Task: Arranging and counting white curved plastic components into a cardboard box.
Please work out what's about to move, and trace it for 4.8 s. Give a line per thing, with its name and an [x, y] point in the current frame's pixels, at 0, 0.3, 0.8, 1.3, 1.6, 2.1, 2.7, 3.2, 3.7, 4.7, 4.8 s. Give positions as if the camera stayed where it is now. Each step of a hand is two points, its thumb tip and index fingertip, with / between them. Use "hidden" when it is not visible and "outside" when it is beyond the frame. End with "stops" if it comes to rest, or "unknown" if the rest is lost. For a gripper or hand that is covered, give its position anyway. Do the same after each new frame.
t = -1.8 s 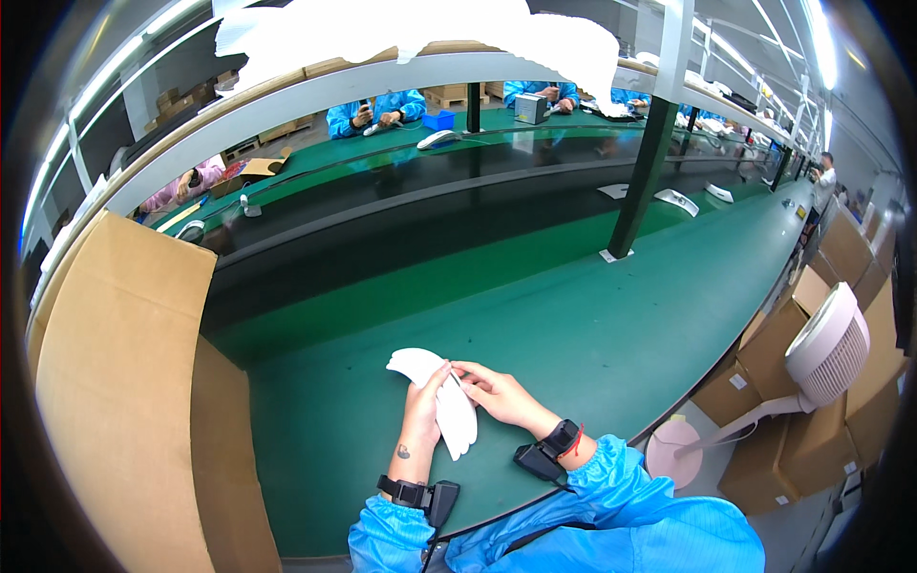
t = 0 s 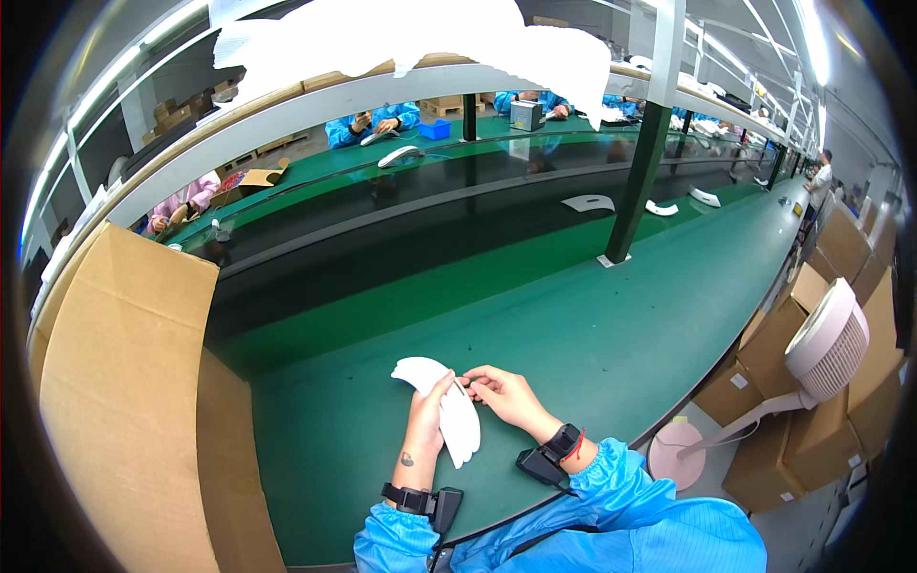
white curved plastic component: [587, 203] [587, 203] [587, 203] [587, 203] [587, 203] [587, 203] [587, 203] [473, 212] [489, 225] [410, 346] [429, 367]
left hand: [448, 375]/[454, 373] [448, 375]/[454, 373] [447, 375]/[454, 375] [447, 375]/[452, 373] [450, 377]/[455, 375] [450, 380]/[452, 377] [448, 376]/[453, 373] [452, 373]/[457, 369] [458, 369]/[465, 367] [433, 363]/[437, 358] [434, 365]/[439, 361]
right hand: [474, 385]/[467, 377] [475, 386]/[467, 378] [474, 385]/[466, 380] [532, 303]/[521, 299] [569, 260]/[562, 257] [565, 239]/[566, 233] [536, 233]/[552, 219] [554, 221]/[551, 222] [568, 249]/[576, 223] [495, 292]/[494, 281] [485, 326]/[480, 315]

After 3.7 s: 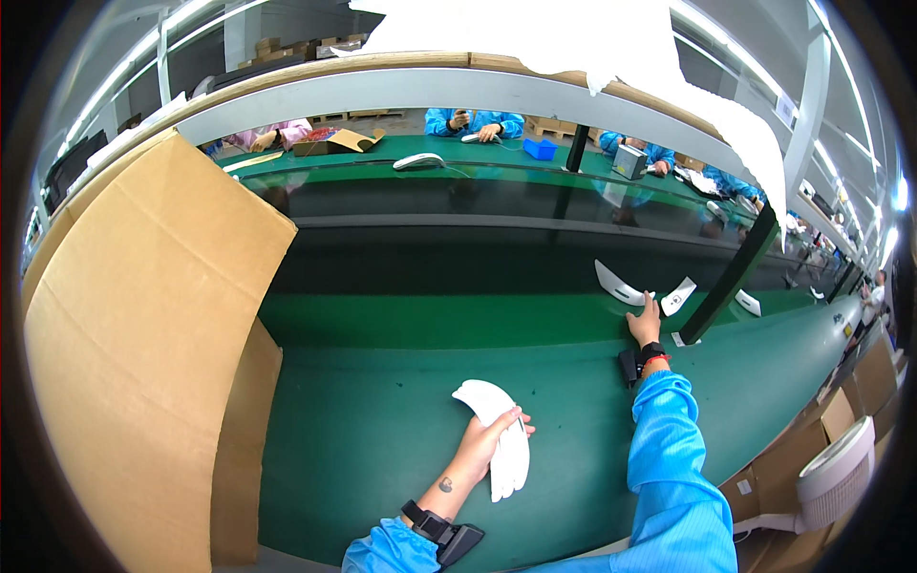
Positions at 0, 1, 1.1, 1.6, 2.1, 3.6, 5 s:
stack of white curved plastic components: [502, 430] [487, 421] [487, 423] [487, 429] [481, 425] [496, 424] [505, 427]
white curved plastic component: [619, 286] [608, 513] [575, 471] [502, 477] hidden hidden hidden
white curved plastic component: [678, 297] [678, 297] [678, 297] [678, 297] [678, 297] [539, 379] [520, 426]
left hand: [514, 409]/[517, 406] [492, 397]/[494, 391] [492, 399]/[496, 394] [491, 400]/[493, 394] [490, 404]/[487, 392] [498, 404]/[504, 390] [518, 418]/[514, 397]
right hand: [634, 312]/[649, 288] [574, 342]/[576, 331] [552, 373]/[550, 360] [506, 413]/[500, 390] [503, 435]/[501, 394] [581, 408]/[580, 403] [530, 401]/[521, 376]

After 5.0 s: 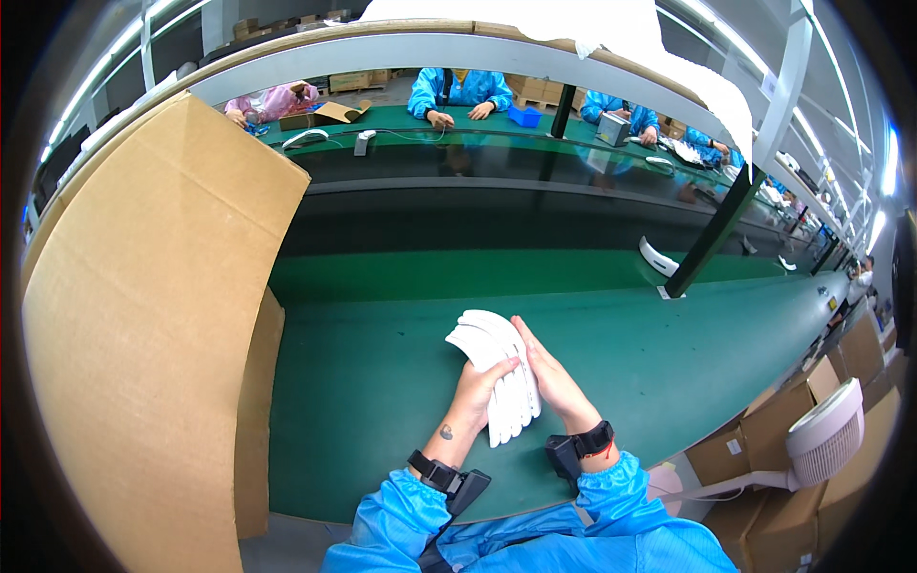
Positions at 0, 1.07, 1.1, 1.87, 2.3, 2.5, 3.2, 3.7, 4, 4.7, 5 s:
stack of white curved plastic components: [503, 370] [503, 365] [507, 365] hidden hidden [98, 285] [154, 339] [149, 334] [154, 329] [147, 326] [147, 326]
left hand: [515, 359]/[511, 341] [497, 367]/[506, 335] [498, 368]/[508, 333] unknown
right hand: [527, 343]/[517, 320] [533, 378]/[520, 344] [538, 382]/[523, 349] [432, 419]/[411, 378] [500, 369]/[511, 344] [505, 369]/[514, 343] [502, 375]/[512, 347] [508, 376]/[517, 350] stops

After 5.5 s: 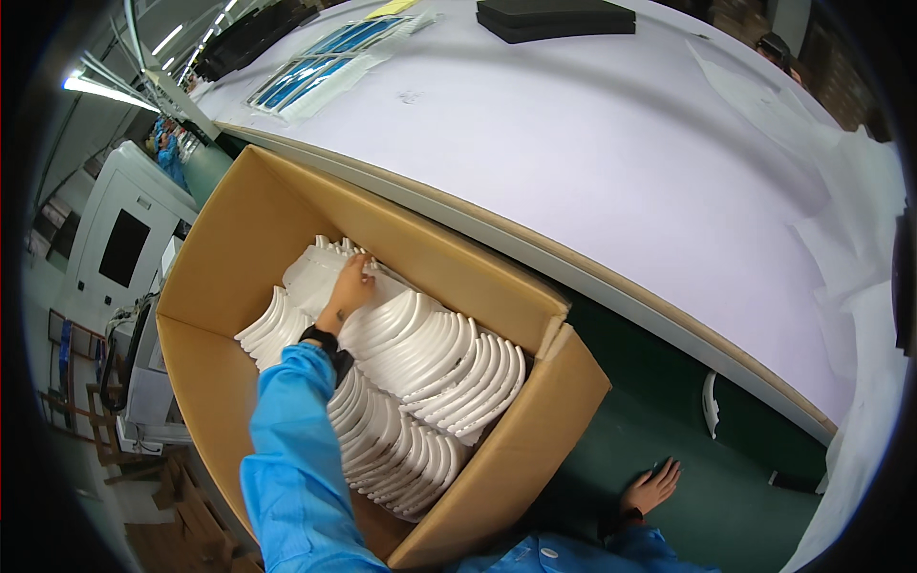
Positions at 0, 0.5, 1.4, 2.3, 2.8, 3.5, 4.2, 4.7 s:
left hand: [372, 276]/[374, 257] [401, 337]/[381, 316] [413, 310]/[400, 291] [433, 314]/[420, 281] [456, 375]/[452, 337] [421, 346]/[424, 314] [742, 384]/[743, 371] [745, 364]/[749, 355]
right hand: [653, 473]/[674, 459] [652, 473]/[673, 459] [656, 471]/[676, 458] [656, 472]/[677, 458] [652, 473]/[673, 460] [640, 465]/[663, 454] [687, 510]/[703, 512] [685, 511]/[701, 513]

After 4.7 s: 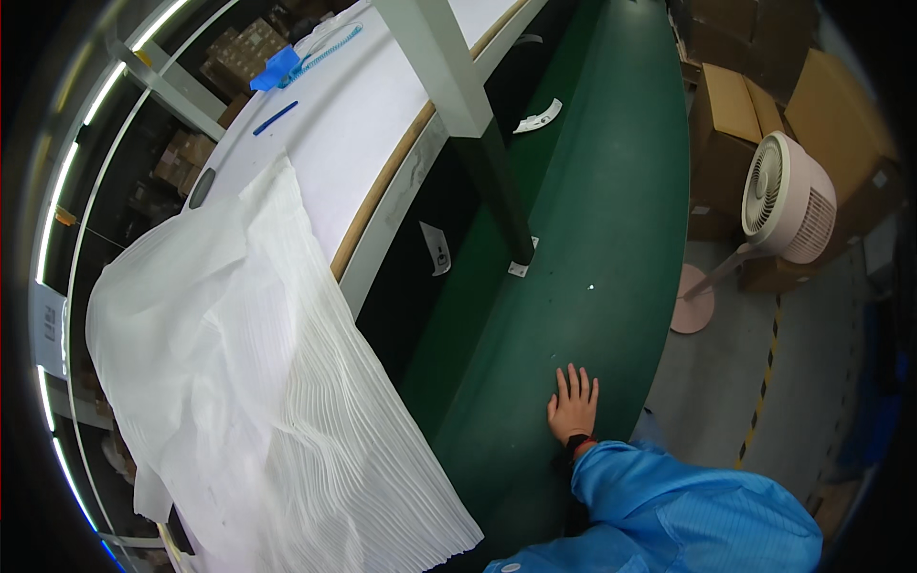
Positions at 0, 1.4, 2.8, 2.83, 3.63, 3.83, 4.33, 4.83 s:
white curved plastic component: hidden [437, 308] [477, 530] [472, 540] [481, 456] [512, 441] [498, 418] [504, 408]
white curved plastic component: [436, 248] [436, 248] outside outside outside [470, 538] [461, 504] [467, 487]
left hand: [377, 371]/[372, 360] [441, 325]/[435, 312] [515, 561]/[496, 551] [511, 569]/[490, 561] unknown
right hand: [556, 397]/[562, 371] [558, 395]/[564, 368] [512, 455]/[508, 426] [506, 486]/[495, 462] [457, 464]/[451, 463] [484, 434]/[482, 433] [481, 412]/[481, 417] [485, 404]/[486, 411]

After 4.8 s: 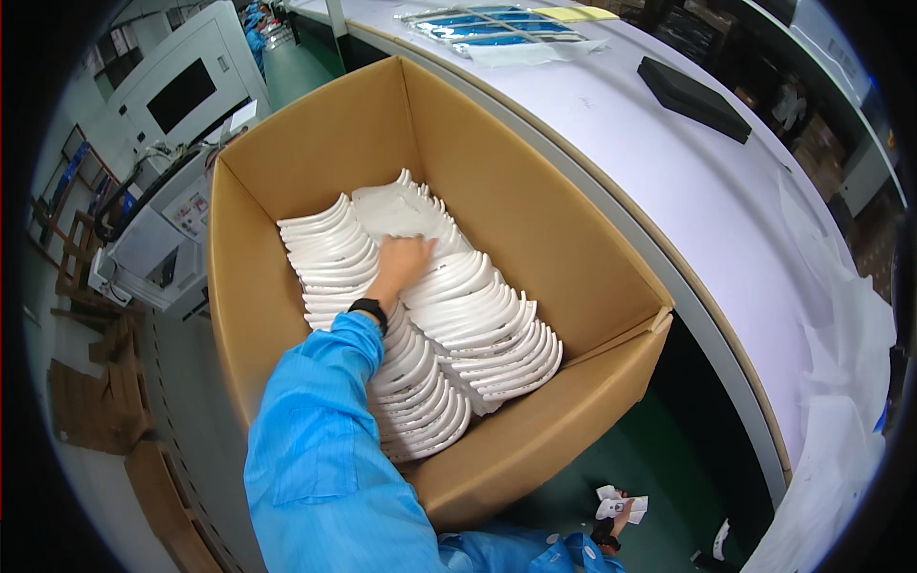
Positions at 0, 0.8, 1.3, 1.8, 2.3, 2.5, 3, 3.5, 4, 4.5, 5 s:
left hand: [424, 243]/[410, 244] [474, 265]/[455, 253] [491, 301]/[467, 270] [427, 367]/[407, 335] [389, 386]/[374, 374] [383, 385]/[373, 378] [370, 372]/[358, 367] [404, 381]/[392, 373] [404, 403]/[390, 402] [388, 412]/[375, 402] [387, 393]/[387, 381]

